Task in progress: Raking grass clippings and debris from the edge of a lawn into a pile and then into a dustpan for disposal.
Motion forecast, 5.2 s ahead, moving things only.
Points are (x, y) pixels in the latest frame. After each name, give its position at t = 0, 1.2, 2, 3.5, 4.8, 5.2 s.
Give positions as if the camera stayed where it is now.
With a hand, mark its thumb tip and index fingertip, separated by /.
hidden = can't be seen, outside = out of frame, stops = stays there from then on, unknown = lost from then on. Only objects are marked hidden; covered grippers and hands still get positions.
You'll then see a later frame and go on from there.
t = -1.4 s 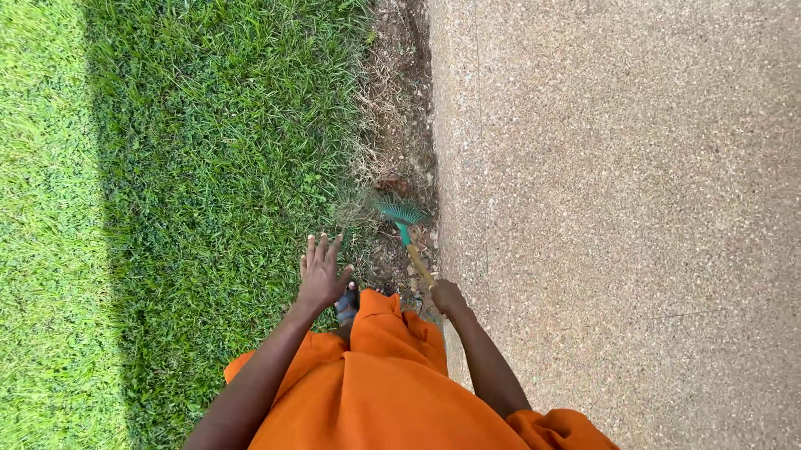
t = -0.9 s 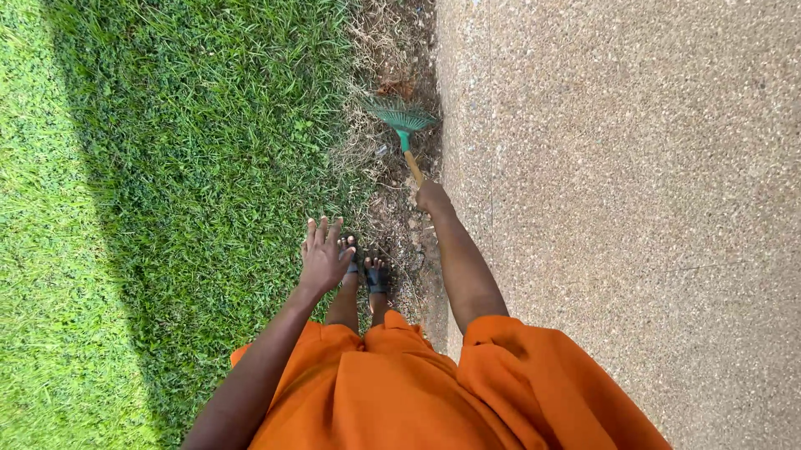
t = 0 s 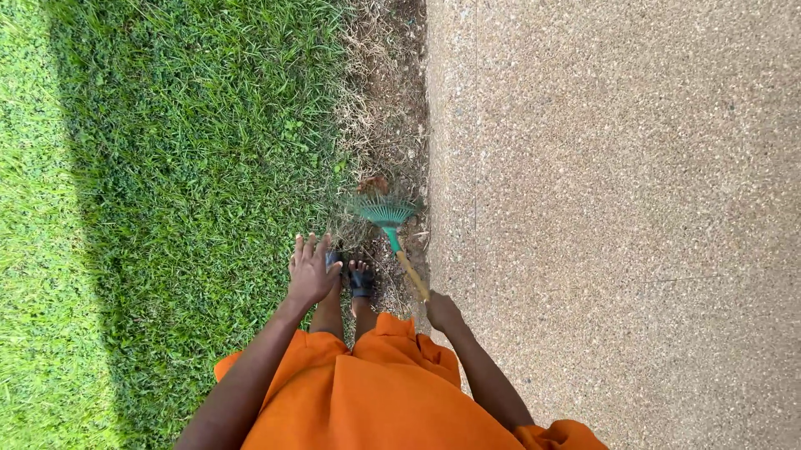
green fan rake with wooden handle: (392, 236) (381, 210) (390, 202) (379, 292) (375, 303) (393, 355)
clump of dry grass clippings: (352, 222) (362, 225) (362, 225) (330, 285) (346, 354) (346, 360)
left hand: (340, 268)/(326, 237) (346, 271)/(331, 241) (349, 273)/(335, 243) (311, 377)/(297, 345) (325, 416)/(311, 383) (334, 417)/(320, 386)
right hand: (426, 303)/(429, 300) (413, 277)/(416, 281) (407, 252)/(410, 253) (396, 334)/(401, 328) (387, 359)/(391, 354) (418, 416)/(422, 415)

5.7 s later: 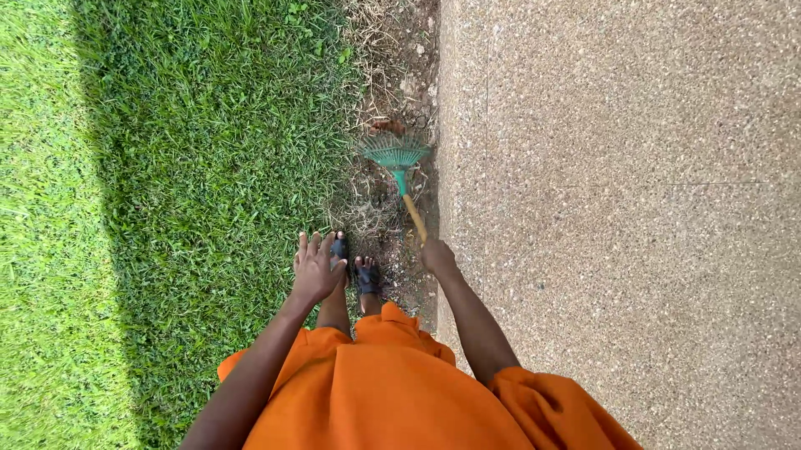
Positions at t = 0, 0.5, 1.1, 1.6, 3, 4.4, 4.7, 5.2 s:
green fan rake with wooden handle: (400, 180) (391, 199) (405, 259) (381, 229) (399, 280) (386, 328) (385, 350) (400, 398)
clump of dry grass clippings: (368, 215) (368, 215) (354, 247) (341, 414) (341, 414) (341, 414) (341, 414) (351, 447)
left hand: (343, 264)/(331, 232) (345, 276)/(331, 244) (340, 305)/(325, 270) (328, 345)/(308, 311) (347, 421)/(336, 387) outside/(324, 437) outside outside
right hand: (425, 247)/(429, 245) (407, 253)/(411, 254) (429, 325)/(430, 322) (400, 296)/(401, 290) (416, 350)/(422, 339) (410, 391)/(411, 378) (410, 413)/(413, 407) outside

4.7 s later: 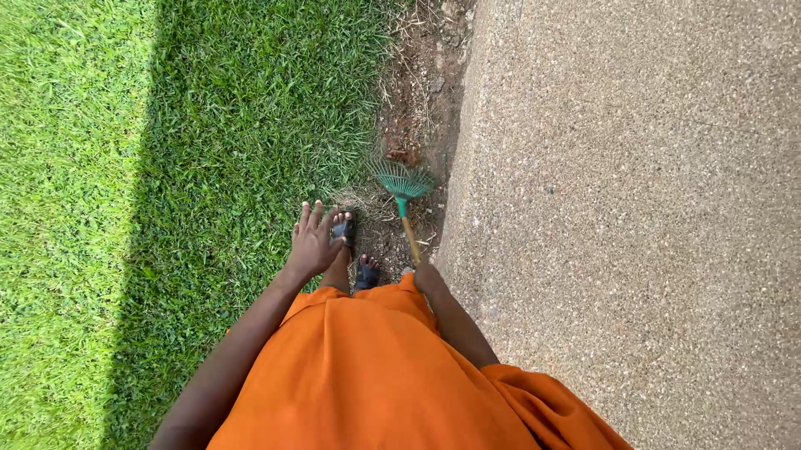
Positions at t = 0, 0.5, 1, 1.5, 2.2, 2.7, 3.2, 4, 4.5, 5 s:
green fan rake with wooden handle: (402, 205) (409, 252) (403, 219) (387, 275) (388, 291) (386, 278) (385, 331) (402, 288) (394, 338) (394, 316)
clump of dry grass clippings: (363, 201) (372, 217) (352, 229) (339, 249) (349, 271) (347, 332) (347, 358) (360, 325) (349, 350) (330, 378)
left hand: (343, 241)/(335, 207) (360, 245)/(354, 208) (317, 288)/(317, 250) (295, 315)/(293, 276) (350, 348)/(350, 306) (338, 373)/(331, 336) (335, 381)/(327, 346) (368, 377)/(362, 341) (368, 396)/(362, 360) (337, 437)/(332, 402)
right hand: (417, 270)/(419, 270) (427, 320)/(436, 319) (410, 285)/(414, 282) (397, 336)/(401, 334) (401, 350)/(406, 346) (398, 340)/(403, 334) (404, 397)/(407, 390) (412, 340)/(416, 338) (412, 400)/(413, 401) (406, 375)/(410, 373)

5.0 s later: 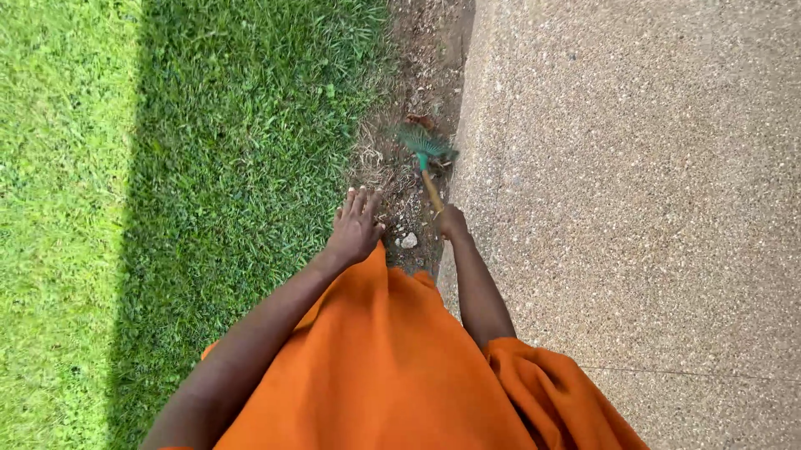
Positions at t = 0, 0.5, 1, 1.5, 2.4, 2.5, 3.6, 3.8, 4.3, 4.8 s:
green fan rake with wooden handle: (423, 161) (400, 220) (398, 238) (395, 248) (416, 226) (421, 226) (408, 278) (397, 278) (393, 311) (382, 374)
clump of dry grass clippings: (373, 165) (358, 218) (355, 238) (354, 240) (384, 284) (384, 284) (383, 329) (376, 326) (354, 345) (326, 400)
left hand: (381, 228)/(375, 193) (355, 262)/(346, 224) (342, 280)/(331, 244) (346, 305)/(338, 271) (357, 323)/(351, 288) (354, 325)/(348, 291) (360, 343)/(354, 308) (357, 348)/(351, 313) (320, 393)/(314, 358) (299, 442)/(297, 406)
right hand: (437, 221)/(440, 221) (407, 277)/(411, 275) (416, 294)/(424, 294) (406, 299)/(409, 299) (432, 292)/(436, 289) (430, 287)/(434, 282) (433, 340)/(436, 339) (415, 326)/(417, 325) (409, 361)/(414, 362) (394, 438)/(400, 432)

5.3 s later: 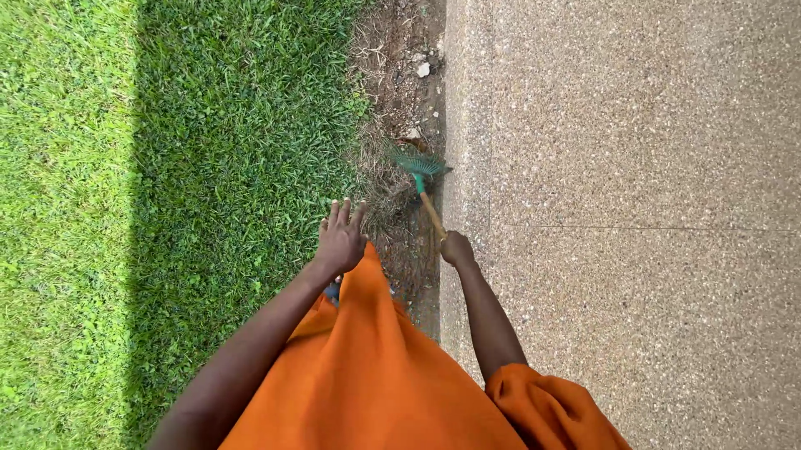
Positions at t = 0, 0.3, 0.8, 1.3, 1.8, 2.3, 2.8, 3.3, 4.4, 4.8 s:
green fan rake with wooden handle: (419, 184) (413, 196) (421, 261) (424, 206) (413, 218) (404, 265) (405, 319) (399, 311) (414, 335) (416, 351)
clump of dry grass clippings: (386, 188) (386, 205) (398, 240) (410, 234) (410, 234) (388, 288) (369, 341) hidden (397, 396) (397, 396)
left hand: (365, 238)/(362, 202) (363, 255)/(357, 220) (375, 264)/(371, 231) (376, 265)/(370, 230) (389, 276)/(385, 241) (376, 322)/(375, 287) (353, 369)/(354, 333) (353, 404)/(353, 367) (366, 436)/(369, 399) outside/(377, 413)
right hand: (441, 242)/(447, 243) (432, 247)/(433, 244) (443, 313)/(442, 323) (450, 265)/(450, 266) (431, 269)/(432, 264) (415, 324)/(418, 324) (417, 400)/(419, 397) (415, 368)/(416, 365) (436, 405)/(435, 396) (426, 424)/(429, 419)

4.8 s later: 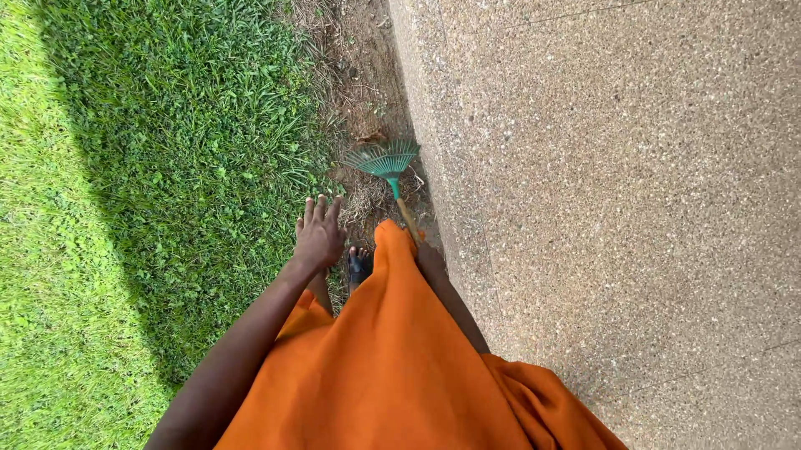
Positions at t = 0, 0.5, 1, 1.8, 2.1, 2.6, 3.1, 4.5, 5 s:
green fan rake with wooden handle: (393, 184) (406, 247) (402, 246) (399, 276) (413, 312) (429, 377) (404, 330) (417, 368) (410, 415)
clump of dry grass clippings: (369, 200) (381, 254) (375, 271) (364, 299) (379, 337) (409, 402) stops
left hand: (342, 233)/(336, 198) (366, 242)/(365, 208) (344, 277)/(346, 238) (322, 340)/(326, 303) (355, 369)/(363, 335) (387, 409)/(397, 375) (380, 417)/(385, 382) outside/(405, 419) outside
right hand: (418, 251)/(422, 249) (438, 337)/(442, 333) (426, 305)/(425, 300) (410, 344)/(412, 336) (421, 387)/(426, 382) outside (416, 390)/(420, 379) (421, 434)/(421, 431) outside

